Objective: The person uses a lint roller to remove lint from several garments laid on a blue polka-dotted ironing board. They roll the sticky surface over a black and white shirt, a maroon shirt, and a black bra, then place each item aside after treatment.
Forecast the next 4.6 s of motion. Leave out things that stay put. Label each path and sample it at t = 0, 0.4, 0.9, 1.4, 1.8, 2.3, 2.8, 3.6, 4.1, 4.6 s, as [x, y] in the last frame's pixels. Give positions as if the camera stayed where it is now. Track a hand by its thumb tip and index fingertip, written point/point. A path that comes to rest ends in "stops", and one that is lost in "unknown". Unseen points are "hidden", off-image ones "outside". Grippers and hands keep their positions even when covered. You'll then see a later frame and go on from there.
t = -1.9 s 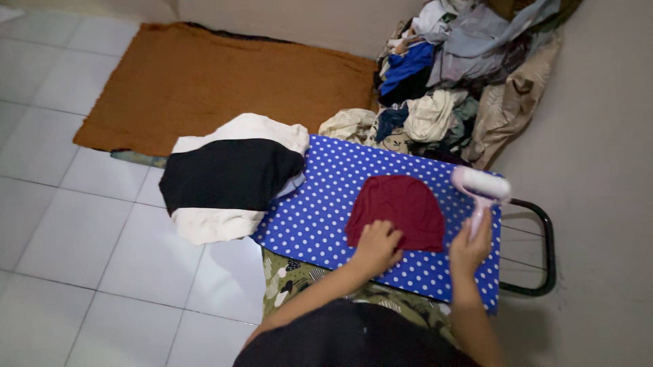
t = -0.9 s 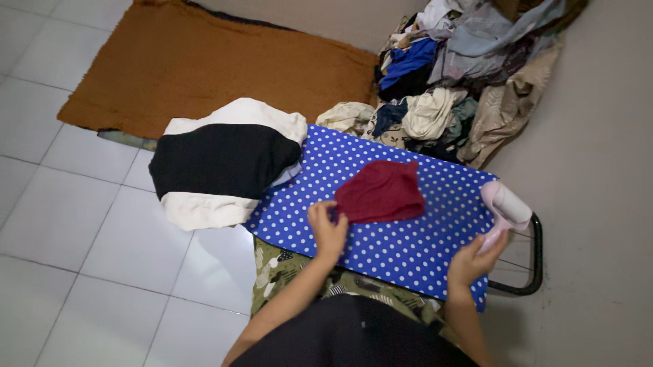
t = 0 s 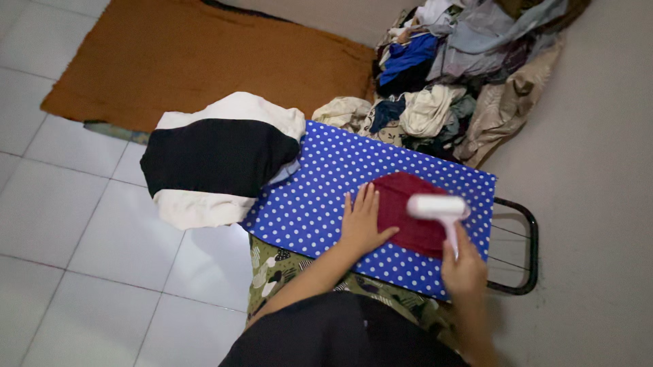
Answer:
pink and white lint roller: [440, 210] [415, 186] [456, 159] [464, 175] [446, 182] [392, 191] [408, 230] [406, 227] [388, 185] [412, 252]
maroon garment: [410, 212] [410, 212] [402, 213] [412, 213] [392, 215] stops
left hand: [397, 230]/[374, 190] [396, 240]/[365, 187] [403, 207]/[408, 185] [409, 210]/[406, 181] [377, 201]/[377, 183] [376, 240]/[356, 192] [375, 250]/[355, 190] [372, 241]/[353, 190] stops
right hand: [446, 247]/[457, 229] [419, 207]/[425, 191] [436, 193]/[457, 183] [450, 204]/[469, 192] [457, 222]/[467, 200] [398, 215]/[403, 198] [420, 253]/[422, 236] [418, 248]/[420, 229] [396, 199]/[400, 183] [425, 271]/[427, 254]

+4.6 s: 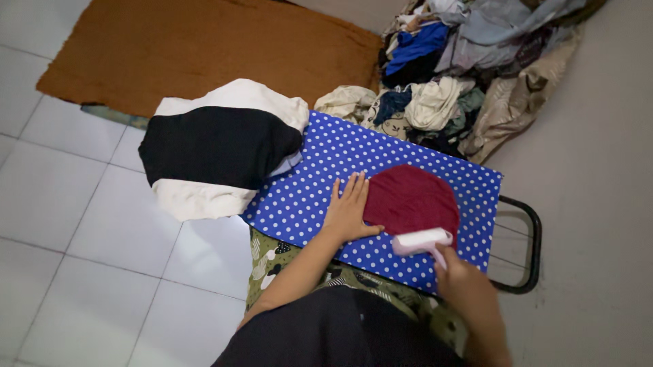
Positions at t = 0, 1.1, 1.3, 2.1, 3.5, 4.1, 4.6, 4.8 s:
pink and white lint roller: [423, 243] [416, 215] [402, 170] [391, 171] [450, 168] [480, 173] [486, 187] [456, 203]
maroon garment: [410, 205] [410, 205] [410, 205] [410, 205] [414, 205] [418, 196] [405, 185] [388, 191]
left hand: [380, 231]/[362, 179] [374, 215]/[366, 182] [373, 212]/[363, 180] [367, 210]/[358, 175] [384, 228]/[383, 199] [365, 180]/[370, 176] [365, 212]/[362, 201] [361, 215]/[361, 205]
right hand: [436, 262]/[439, 245] [428, 237]/[432, 221] [408, 189]/[413, 174] [398, 188]/[403, 173] [439, 199]/[443, 189] [450, 216]/[453, 211] [453, 230]/[462, 223] [444, 245]/[449, 231]

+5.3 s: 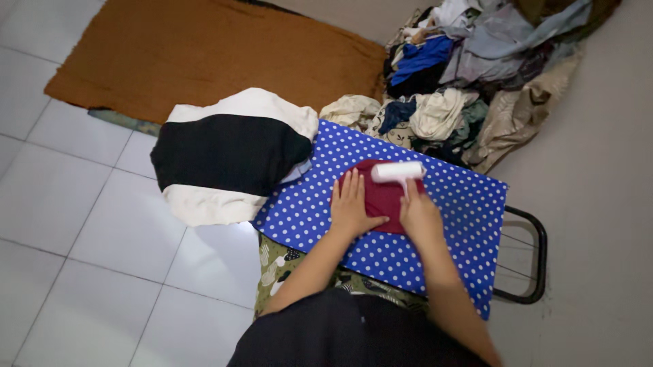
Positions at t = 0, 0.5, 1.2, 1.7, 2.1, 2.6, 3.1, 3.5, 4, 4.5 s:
pink and white lint roller: [399, 174] [411, 211] [404, 188] [417, 214] [373, 159] [395, 221] [372, 166] [394, 220] [370, 162] [391, 217]
left hand: [387, 222]/[358, 174] [389, 229]/[357, 173] [380, 219]/[354, 175] [363, 210]/[340, 178] [356, 210]/[333, 179] [345, 208]/[332, 180] [343, 206]/[332, 178] [341, 206]/[333, 180] [340, 203]/[333, 176] [342, 212]/[330, 177]
right hand: [403, 199]/[409, 179] [422, 234]/[425, 212] [414, 210]/[417, 190] [435, 244]/[438, 220] [381, 176]/[385, 158] [408, 246]/[409, 222] [378, 184]/[381, 166] [407, 243]/[407, 218] [376, 181]/[379, 164] [408, 245]/[407, 221]

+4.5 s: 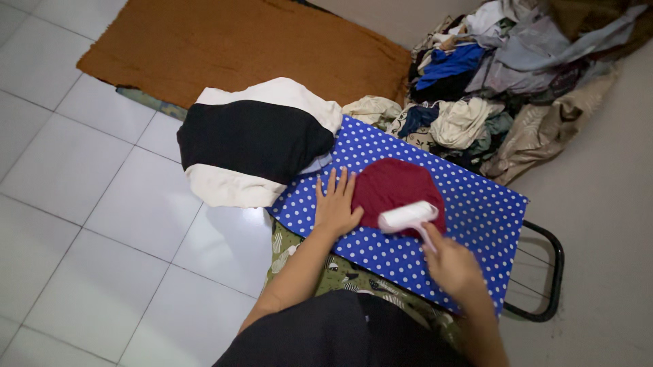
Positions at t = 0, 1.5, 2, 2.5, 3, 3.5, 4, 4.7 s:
pink and white lint roller: [410, 218] [448, 222] [412, 178] [432, 230] [520, 199] [497, 195] [478, 190] [516, 208]
maroon garment: [398, 194] [398, 194] [398, 194] [398, 194] [393, 202] [352, 127] [281, 138] [281, 138]
left hand: [360, 210]/[350, 174] [355, 183]/[354, 176] [387, 223]/[373, 171] [390, 225]/[375, 171] [416, 237]/[423, 216] [312, 106]/[325, 94] [225, 159]/[208, 151] [424, 213]/[420, 184]
right hand: [425, 248]/[425, 224] [459, 255]/[466, 233] [419, 199]/[423, 178] [451, 253]/[449, 233] [492, 225]/[515, 218] [472, 219]/[494, 215] [458, 219]/[477, 206] [480, 229]/[492, 220]

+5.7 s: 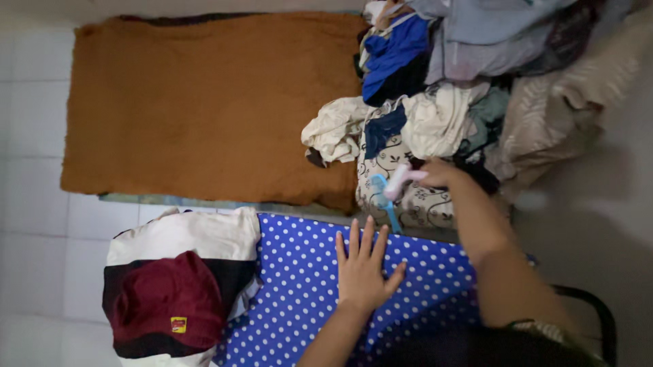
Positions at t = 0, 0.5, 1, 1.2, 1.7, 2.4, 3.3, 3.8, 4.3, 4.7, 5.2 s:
pink and white lint roller: [400, 180] [404, 167] [480, 98] [628, 85] [609, 255] [498, 263] [633, 296] [509, 281] [472, 248] outside [524, 303]
black bra: [473, 175] [451, 190] [451, 163] [490, 161] [447, 261] [421, 278] [403, 289] [391, 292] [393, 286] outside outside
left hand: [403, 264]/[383, 224] [397, 261]/[379, 223] [391, 258]/[370, 225] [401, 269]/[375, 233] [351, 276]/[342, 251] [353, 300]/[351, 287] [288, 311]/[286, 302] [360, 317]/[357, 302] [384, 299]/[384, 282] [385, 302]/[395, 304] outside
right hand: [416, 188]/[416, 181] [423, 180]/[430, 171] [482, 159]/[479, 162] [567, 179]/[566, 171] [569, 311]/[564, 298] [464, 301]/[475, 292] [528, 307]/[539, 307] [458, 311]/[468, 304] [449, 294]/[456, 290] [532, 301]/[556, 294] [451, 350]/[467, 347]

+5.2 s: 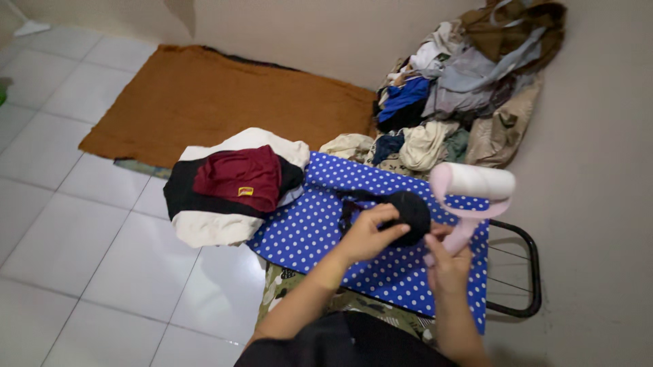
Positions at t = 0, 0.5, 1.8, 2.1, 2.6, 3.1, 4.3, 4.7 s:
pink and white lint roller: [472, 192] [512, 194] [527, 219] [428, 219] [377, 205] [390, 230] [478, 217] [453, 227]
black bra: [400, 217] [386, 212] [380, 212] [371, 205] [358, 213] [358, 213] [332, 180] [375, 210]
left hand: [408, 229]/[403, 225] [382, 189]/[378, 181] [377, 213]/[374, 209] [378, 229]/[356, 201] [370, 242]/[344, 201] [367, 240]/[345, 202] [375, 189]/[372, 179] [395, 240]/[395, 228]
right hand: [428, 239]/[439, 234] [455, 234]/[464, 232] [476, 254]/[486, 250] [441, 253]/[456, 231] [387, 226]/[389, 209] [411, 254]/[410, 233] [487, 257]/[501, 238] [473, 264]/[482, 243]

